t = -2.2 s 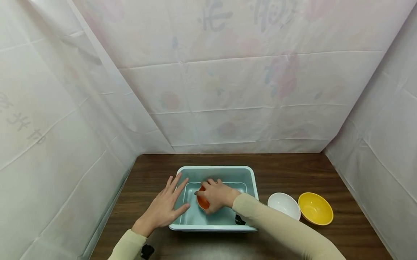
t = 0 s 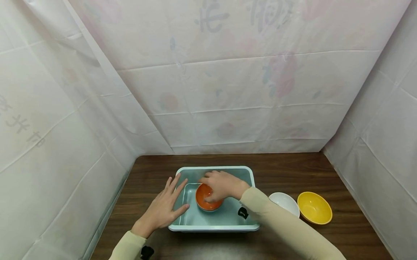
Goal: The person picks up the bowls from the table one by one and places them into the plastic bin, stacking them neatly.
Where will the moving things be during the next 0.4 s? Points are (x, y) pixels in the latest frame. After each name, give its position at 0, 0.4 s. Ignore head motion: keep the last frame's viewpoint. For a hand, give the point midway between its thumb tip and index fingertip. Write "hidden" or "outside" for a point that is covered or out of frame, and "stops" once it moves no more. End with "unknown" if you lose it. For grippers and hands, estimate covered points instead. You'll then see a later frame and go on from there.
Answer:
right hand: (195, 192) (200, 185)

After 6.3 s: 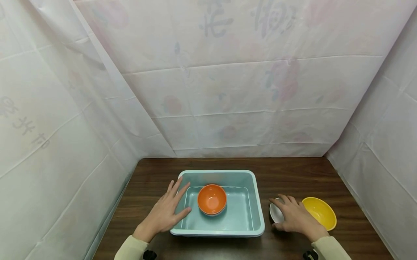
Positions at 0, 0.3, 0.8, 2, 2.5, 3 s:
white bowl: (285, 213) (286, 212) (284, 205) (270, 175) (260, 172) (246, 173)
right hand: (266, 214) (267, 213) (265, 205) (252, 176) (241, 174) (228, 175)

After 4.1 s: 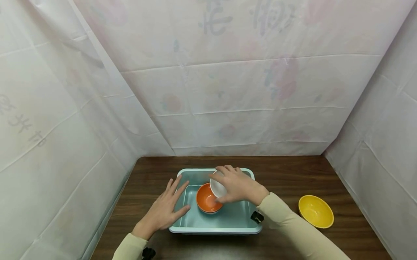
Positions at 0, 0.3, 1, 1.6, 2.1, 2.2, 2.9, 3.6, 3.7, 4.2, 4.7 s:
white bowl: (224, 185) (220, 188) (214, 192) (211, 196) stops
right hand: (206, 190) (202, 194) (197, 200) (193, 203) (193, 204) (193, 204) (193, 205) (201, 197) (203, 194) (218, 184) (234, 180)

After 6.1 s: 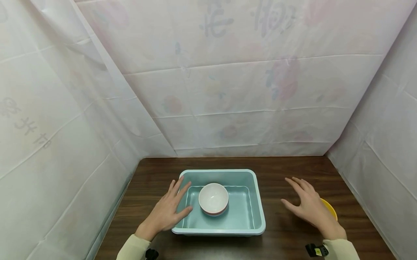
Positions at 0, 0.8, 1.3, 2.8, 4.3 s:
right hand: (279, 190) (287, 197) (293, 198) (301, 206) (299, 202)

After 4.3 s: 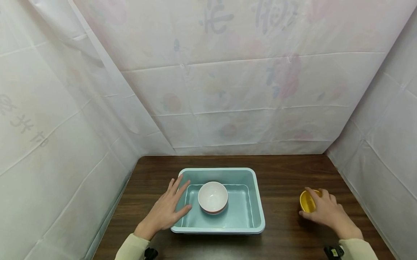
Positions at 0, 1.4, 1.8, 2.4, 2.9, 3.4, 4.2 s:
yellow bowl: (317, 204) (300, 189) (290, 182) (280, 174) (274, 171) (269, 171) (261, 170)
right hand: (299, 201) (282, 187) (272, 181) (263, 175) (257, 172) (251, 172) (243, 172)

